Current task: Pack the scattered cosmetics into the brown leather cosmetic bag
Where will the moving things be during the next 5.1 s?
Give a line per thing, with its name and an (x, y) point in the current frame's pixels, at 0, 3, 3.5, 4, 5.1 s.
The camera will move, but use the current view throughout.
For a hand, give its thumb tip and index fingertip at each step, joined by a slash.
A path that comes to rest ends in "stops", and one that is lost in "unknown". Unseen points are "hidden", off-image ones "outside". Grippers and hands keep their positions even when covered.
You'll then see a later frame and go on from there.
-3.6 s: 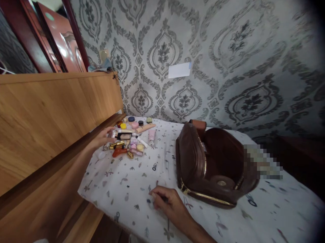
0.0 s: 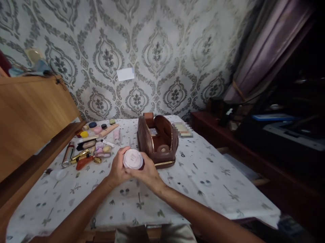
round powder jar with pink base: (133, 160) (159, 139) stops
left hand: (136, 168)/(129, 148) (153, 166)/(158, 162) (153, 166)/(157, 162) (153, 166)/(157, 162) (152, 164)/(154, 162)
right hand: (127, 170)/(132, 155) (158, 126)/(159, 129) (159, 143)/(155, 142) (159, 143)/(153, 139) (126, 142)/(117, 141)

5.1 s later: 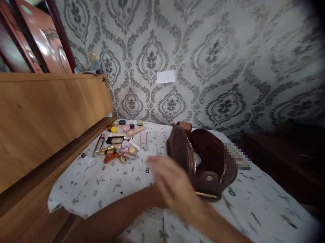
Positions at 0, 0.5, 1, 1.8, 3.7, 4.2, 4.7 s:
small pink jar: (126, 128) (126, 128) (126, 128) (126, 128) (126, 128) (127, 128) (134, 135)
left hand: (188, 193)/(190, 189) (186, 192)/(188, 190) (181, 185)/(186, 181) (147, 145)/(149, 143) (128, 122)/(122, 120) (129, 124)/(126, 123) (131, 127)/(135, 132)
right hand: (167, 159)/(154, 153) (104, 237)/(103, 218) unknown

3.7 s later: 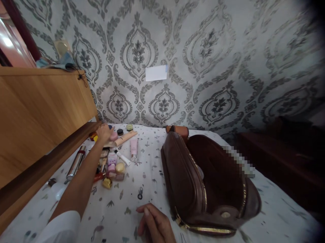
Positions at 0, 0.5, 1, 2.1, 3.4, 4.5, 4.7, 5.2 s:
small pink jar: (113, 136) (113, 136) (120, 147) (144, 195) (148, 194) (147, 193) (147, 194) (147, 198)
left hand: (114, 128)/(108, 126) (116, 131)/(112, 129) (116, 137)/(122, 142) (153, 206)/(146, 178) (155, 210)/(148, 181) (153, 207)/(150, 178) (153, 208)/(150, 179) (150, 204)/(148, 177)

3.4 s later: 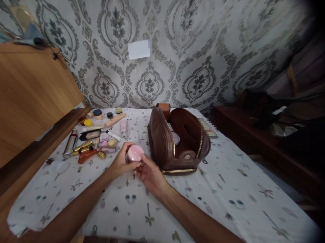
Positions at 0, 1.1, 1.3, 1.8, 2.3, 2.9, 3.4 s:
small pink jar: (135, 154) (134, 153) (134, 154) (134, 157) (133, 159) (135, 159) (145, 167)
left hand: (140, 163)/(135, 146) (138, 161)/(137, 144) (139, 162)/(137, 145) (138, 162)/(136, 144) (140, 166)/(135, 145) (141, 170)/(133, 145) (134, 161)/(137, 148)
right hand: (141, 154)/(138, 155) (141, 153)/(137, 156) (140, 154)/(138, 157) (134, 159)/(136, 154) (136, 160)/(135, 154) (145, 153)/(135, 155) (160, 164)/(149, 161)

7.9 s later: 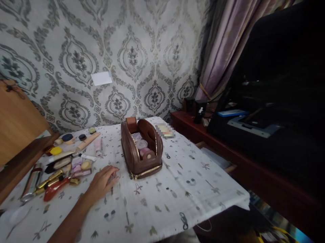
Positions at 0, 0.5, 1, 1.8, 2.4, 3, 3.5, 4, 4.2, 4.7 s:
black cosmetic tube with silver cap: (60, 160) (60, 160) (60, 160) (60, 160) (60, 160) hidden hidden (85, 155) (92, 164) (96, 171)
left hand: (117, 177)/(118, 174) (118, 177)/(118, 175) (121, 176)/(123, 171) (147, 167)/(152, 165) (129, 172)/(133, 166) (73, 154)/(77, 152) (69, 148)/(72, 146) (71, 152)/(73, 149) (80, 159)/(82, 155) (82, 160)/(86, 160)

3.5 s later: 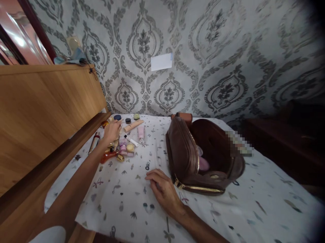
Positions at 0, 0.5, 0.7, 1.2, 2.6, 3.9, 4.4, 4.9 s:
black cosmetic tube with silver cap: hidden (133, 140) (141, 152) (143, 160) (172, 139) hidden hidden hidden
left hand: (120, 128)/(122, 127) (125, 133)/(125, 131) (132, 143)/(132, 139) (132, 144)/(134, 145) (155, 124)/(153, 122) (213, 138)/(214, 138) (216, 136)/(217, 136) (218, 134)/(221, 136)
right hand: (153, 180)/(145, 182) (151, 173)/(148, 168) (159, 166)/(151, 164) (152, 172)/(152, 167) (154, 172)/(153, 169) (153, 173)/(151, 172) stops

